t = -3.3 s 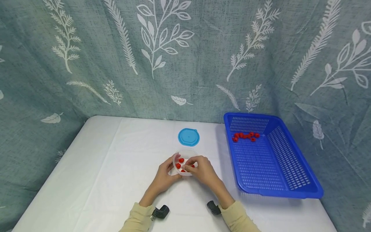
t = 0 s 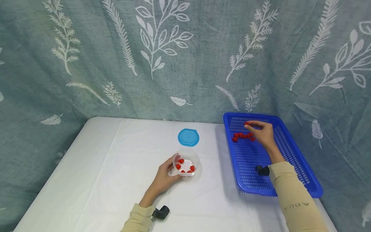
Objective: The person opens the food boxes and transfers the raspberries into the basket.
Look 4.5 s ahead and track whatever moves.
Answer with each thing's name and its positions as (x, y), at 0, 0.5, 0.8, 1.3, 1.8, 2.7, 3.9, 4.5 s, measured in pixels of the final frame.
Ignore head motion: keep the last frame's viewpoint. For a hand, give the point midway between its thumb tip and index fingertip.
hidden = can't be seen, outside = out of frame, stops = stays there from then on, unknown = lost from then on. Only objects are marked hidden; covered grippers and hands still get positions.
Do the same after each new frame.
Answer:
red raspberry: (246, 124) (245, 138) (244, 143) stops
right hand: (247, 124) (246, 137) (245, 142) (245, 142) (246, 140) (221, 126) (194, 164) (192, 168)

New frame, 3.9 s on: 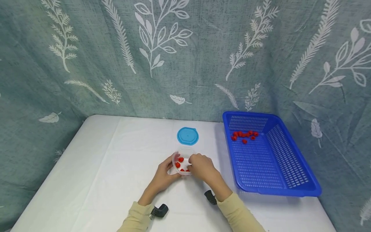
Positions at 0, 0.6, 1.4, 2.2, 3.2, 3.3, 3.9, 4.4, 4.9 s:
red raspberry: hidden hidden hidden (186, 163) (191, 163) (190, 163) (207, 140) (231, 115) (246, 114)
right hand: (193, 163) (191, 167) (191, 169) (188, 163) (193, 162) (193, 163) (209, 141) (234, 116) (247, 114)

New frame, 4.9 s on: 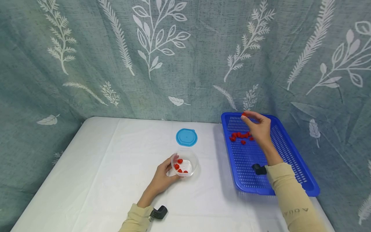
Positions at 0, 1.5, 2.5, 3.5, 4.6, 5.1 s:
red raspberry: (244, 115) (248, 142) hidden (249, 143) stops
right hand: (245, 115) (249, 141) (230, 124) (189, 167) stops

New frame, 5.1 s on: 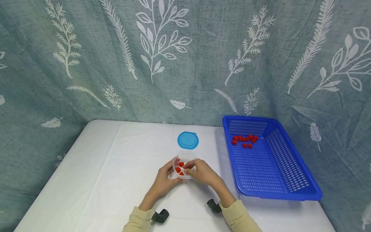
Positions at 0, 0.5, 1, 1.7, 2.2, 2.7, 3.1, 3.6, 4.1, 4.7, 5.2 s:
red raspberry: (185, 169) (187, 168) (190, 163) (191, 166) (202, 155) (240, 123) (253, 119) (257, 130) (257, 142) stops
right hand: (188, 168) (190, 167) (193, 162) (194, 165) (206, 153) (242, 122) (253, 119) (258, 130) (259, 141) (258, 142) (255, 124)

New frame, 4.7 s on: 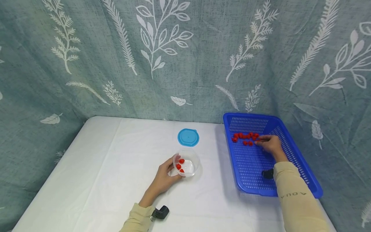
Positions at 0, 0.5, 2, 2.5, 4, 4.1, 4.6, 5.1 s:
red raspberry: (181, 171) (181, 171) (181, 171) (181, 171) (183, 168) (183, 168) (191, 167) (201, 166)
right hand: (259, 140) (256, 121) (189, 163) (188, 168) (186, 166) (187, 165) (194, 165) (204, 163)

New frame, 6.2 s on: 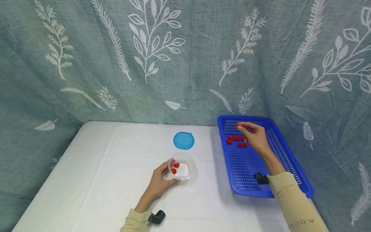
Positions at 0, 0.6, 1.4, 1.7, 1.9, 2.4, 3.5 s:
red raspberry: (238, 126) (238, 134) (235, 146) stops
right hand: (240, 126) (239, 133) (236, 146) (236, 147) (236, 144) (233, 134) (186, 155)

